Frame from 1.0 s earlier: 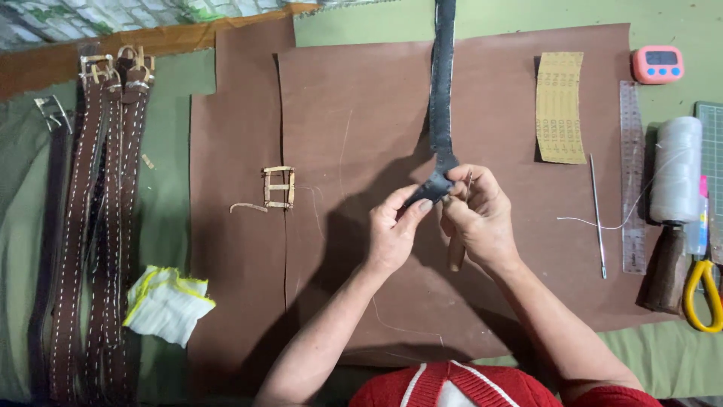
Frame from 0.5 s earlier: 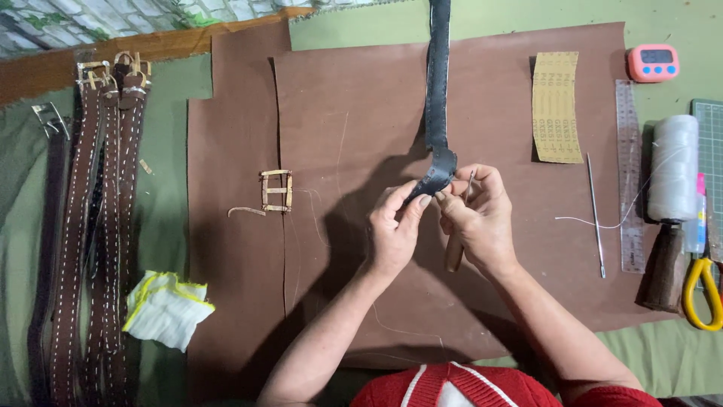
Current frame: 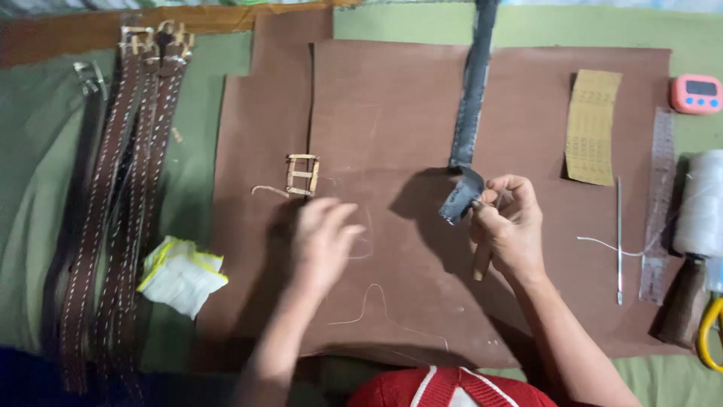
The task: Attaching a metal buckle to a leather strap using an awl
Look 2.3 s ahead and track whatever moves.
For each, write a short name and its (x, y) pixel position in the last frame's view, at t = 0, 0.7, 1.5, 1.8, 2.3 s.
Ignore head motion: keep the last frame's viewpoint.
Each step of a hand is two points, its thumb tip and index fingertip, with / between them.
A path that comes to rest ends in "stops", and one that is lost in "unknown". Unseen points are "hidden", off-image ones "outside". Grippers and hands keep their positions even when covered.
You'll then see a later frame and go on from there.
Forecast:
black leather strap: (469, 119) (474, 117) (476, 114) (476, 103) (477, 94)
left hand: (357, 223)/(352, 206) (202, 306)/(201, 295) (470, 181)/(467, 184) (462, 159)/(461, 159) (464, 150)/(463, 148)
right hand: (477, 204)/(494, 184) (471, 203)/(485, 192) (494, 187)/(496, 174) (483, 182)/(480, 162) (474, 180)/(479, 155)

